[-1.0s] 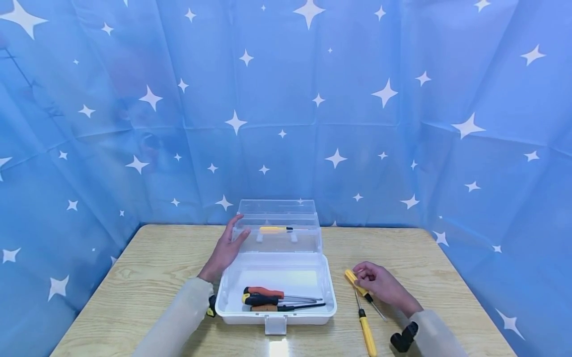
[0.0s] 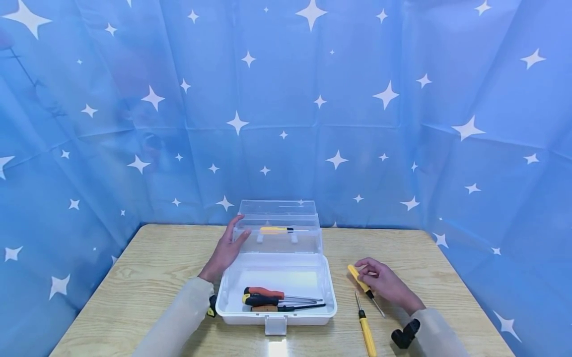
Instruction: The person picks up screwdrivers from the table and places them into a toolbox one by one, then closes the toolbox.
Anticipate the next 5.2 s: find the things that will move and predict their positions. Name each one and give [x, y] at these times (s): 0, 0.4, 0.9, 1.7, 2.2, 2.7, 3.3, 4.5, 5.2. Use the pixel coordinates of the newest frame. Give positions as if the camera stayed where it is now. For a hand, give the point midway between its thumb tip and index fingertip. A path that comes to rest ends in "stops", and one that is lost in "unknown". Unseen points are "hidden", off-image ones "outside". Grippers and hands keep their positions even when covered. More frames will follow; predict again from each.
yellow screwdriver with black collar: [364, 286] [365, 282] [366, 279] [371, 274] [372, 267] [370, 260] [366, 250] [345, 237] [336, 232]
right hand: [364, 272] [364, 269] [365, 268] [367, 262] [368, 257] [367, 251] [363, 241] [343, 228] [334, 225]

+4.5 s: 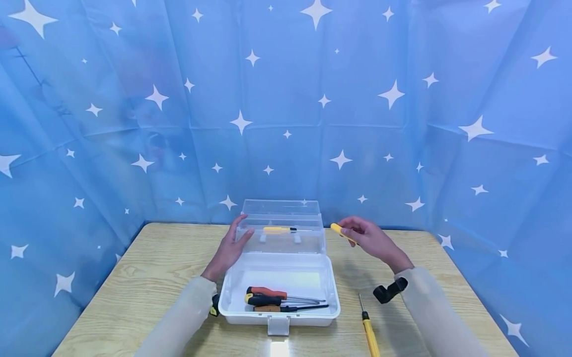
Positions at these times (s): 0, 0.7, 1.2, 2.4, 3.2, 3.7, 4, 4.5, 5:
yellow screwdriver with black collar: [349, 238] [340, 233] [335, 229] [315, 219] [300, 217] [289, 219] [286, 220] [284, 223] [284, 225]
right hand: [347, 229] [338, 225] [332, 222] [314, 212] [298, 212] [287, 215] [284, 217] [281, 220] [280, 221]

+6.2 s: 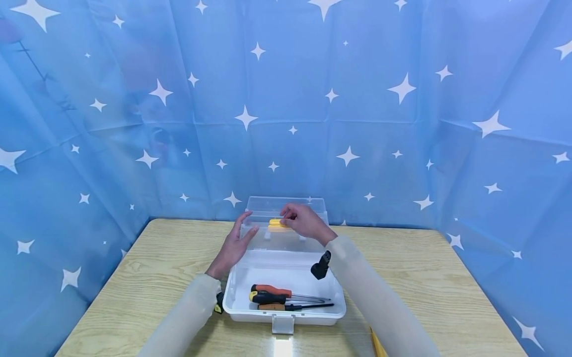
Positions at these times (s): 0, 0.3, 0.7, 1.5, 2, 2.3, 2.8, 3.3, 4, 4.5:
right hand: [287, 220] [288, 220] [288, 220] [288, 220] [288, 219] [290, 218] [294, 216] [299, 215] [309, 217] [316, 217]

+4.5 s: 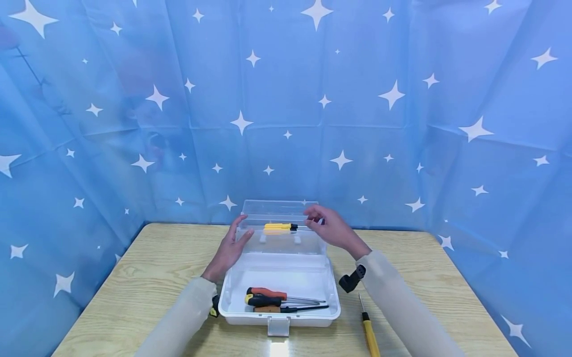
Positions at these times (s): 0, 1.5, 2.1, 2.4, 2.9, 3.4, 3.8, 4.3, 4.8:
right hand: [310, 220] [347, 228] [357, 236] [363, 240] [372, 250] [375, 257] [375, 266] [373, 279] [368, 290]

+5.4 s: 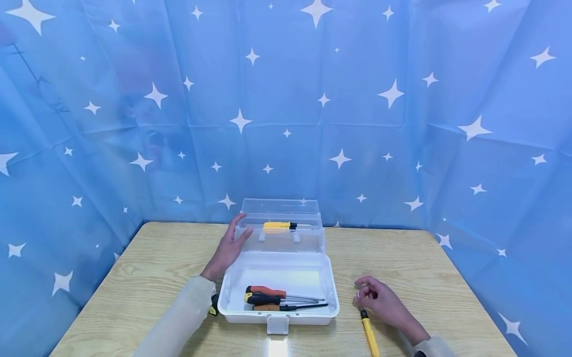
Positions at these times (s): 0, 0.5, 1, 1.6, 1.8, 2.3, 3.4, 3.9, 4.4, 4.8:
yellow flathead screwdriver with black collar: [367, 325] [369, 323] [370, 318] [370, 316] [370, 312] [381, 298] [376, 284] [373, 276] [370, 269] [372, 259]
right hand: [362, 293] [364, 292] [366, 291] [367, 287] [369, 284] [368, 271] [367, 261] [366, 255] [362, 248] [365, 241]

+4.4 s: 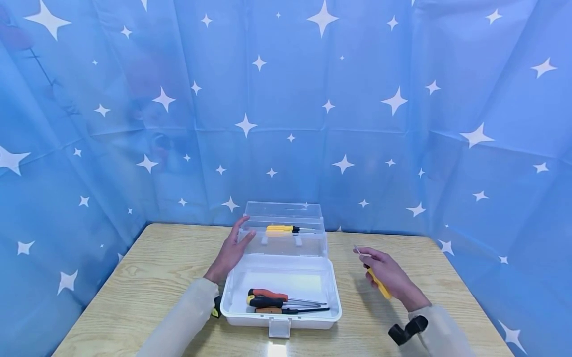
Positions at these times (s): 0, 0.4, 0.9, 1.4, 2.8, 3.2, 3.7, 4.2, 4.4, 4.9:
yellow flathead screwdriver with black collar: [373, 274] [374, 263] [370, 259] [365, 250] [344, 237] [339, 232] [329, 225] [319, 221] [315, 219] [306, 218]
right hand: [365, 253] [367, 245] [364, 240] [359, 240] [340, 230] [335, 225] [325, 220] [315, 215] [313, 214] [303, 214]

